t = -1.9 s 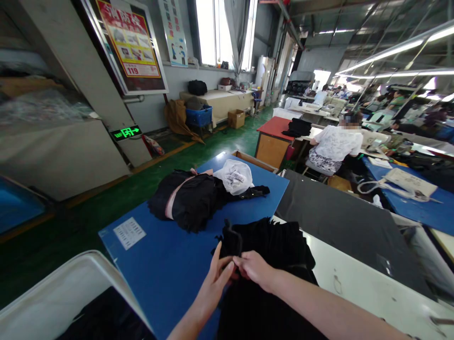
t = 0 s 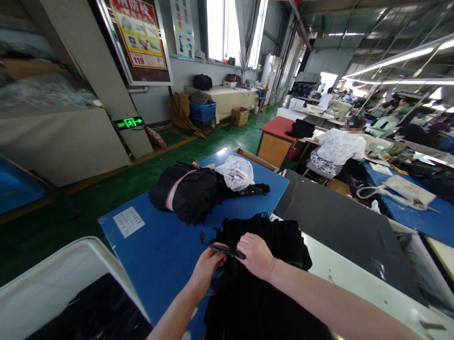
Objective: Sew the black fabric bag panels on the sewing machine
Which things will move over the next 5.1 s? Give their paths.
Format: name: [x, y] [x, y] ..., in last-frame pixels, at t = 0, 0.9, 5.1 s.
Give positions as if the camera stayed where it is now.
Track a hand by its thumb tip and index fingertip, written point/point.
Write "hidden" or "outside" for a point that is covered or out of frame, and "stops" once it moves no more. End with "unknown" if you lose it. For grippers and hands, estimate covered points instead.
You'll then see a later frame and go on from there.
left hand: [224, 250]/[228, 252] [221, 262]/[226, 267] unknown
right hand: [233, 251]/[239, 255] [229, 260]/[232, 264] unknown

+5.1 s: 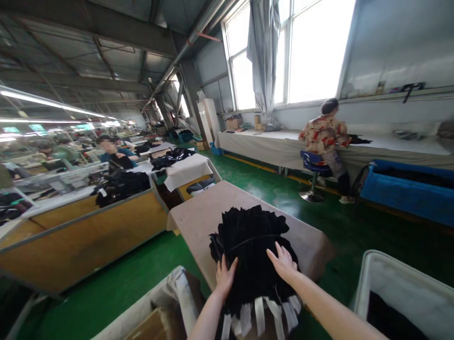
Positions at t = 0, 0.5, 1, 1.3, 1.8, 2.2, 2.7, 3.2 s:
bundle of black panels with white labels: [253, 260] [310, 217] hidden hidden hidden hidden hidden hidden
right hand: [265, 250]/[268, 243] outside unknown

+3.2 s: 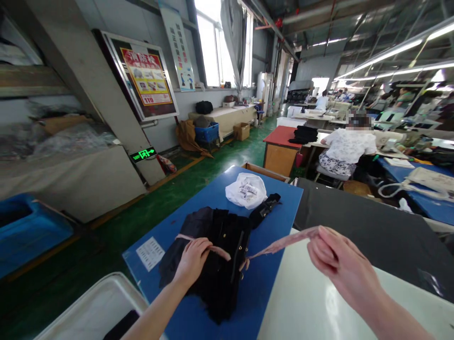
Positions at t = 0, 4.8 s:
stack of black panels with gold hardware: [208, 260] [191, 253]
pink fabric tie strip: [280, 244] [281, 220]
right hand: [314, 224]/[326, 256] [179, 271]/[176, 257]

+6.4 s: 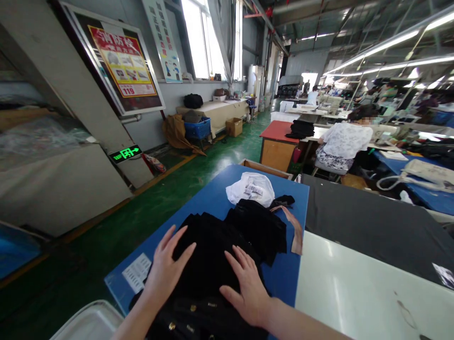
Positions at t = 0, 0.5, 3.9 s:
stack of black panels with gold hardware: [202, 279] [201, 284] [271, 269]
left hand: [193, 245]/[188, 230] [180, 276]/[175, 261] unknown
right hand: [222, 288]/[225, 253] [224, 324]/[238, 270] [276, 322]/[274, 279]

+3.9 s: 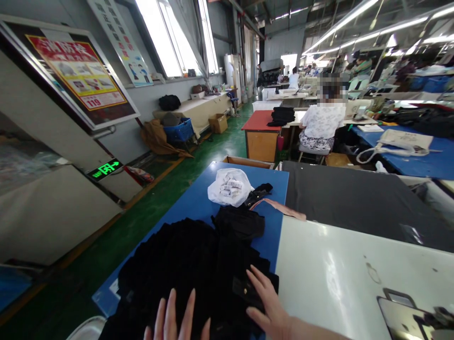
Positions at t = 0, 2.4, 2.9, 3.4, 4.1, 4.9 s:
black bag panel with gold ring: [254, 288] [341, 324] [341, 324] [341, 324] [349, 322] outside

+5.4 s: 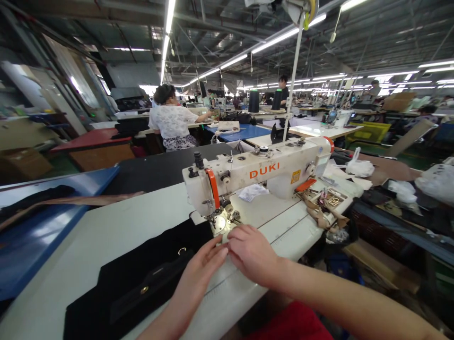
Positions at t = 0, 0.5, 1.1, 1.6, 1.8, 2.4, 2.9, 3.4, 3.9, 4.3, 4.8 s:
black bag panel with gold ring: [138, 283] [138, 283] [138, 283] [141, 282] [142, 279] [148, 273] [151, 267] [146, 276] [152, 272] [156, 262] [155, 263]
small white label: [225, 240] [209, 267] [202, 257] [202, 237] [205, 231] [209, 234] [210, 233] [209, 234] [214, 231] [215, 226] [216, 226]
left hand: [223, 250]/[222, 238] [207, 275]/[203, 257] [197, 258]/[197, 242] [195, 244]/[203, 238] [199, 234]/[204, 234] [203, 240]/[210, 238] [205, 240]/[212, 237] [208, 250]/[212, 235] [211, 250]/[216, 234] [212, 244]/[217, 229] [213, 244]/[217, 229]
right hand: [230, 247]/[231, 250] [215, 271]/[217, 269] [207, 249]/[215, 245] [209, 240]/[211, 239] [216, 259]/[209, 255] [219, 259]/[210, 256] [219, 255]/[212, 255] [217, 239]/[218, 241] [220, 237]/[221, 238] stops

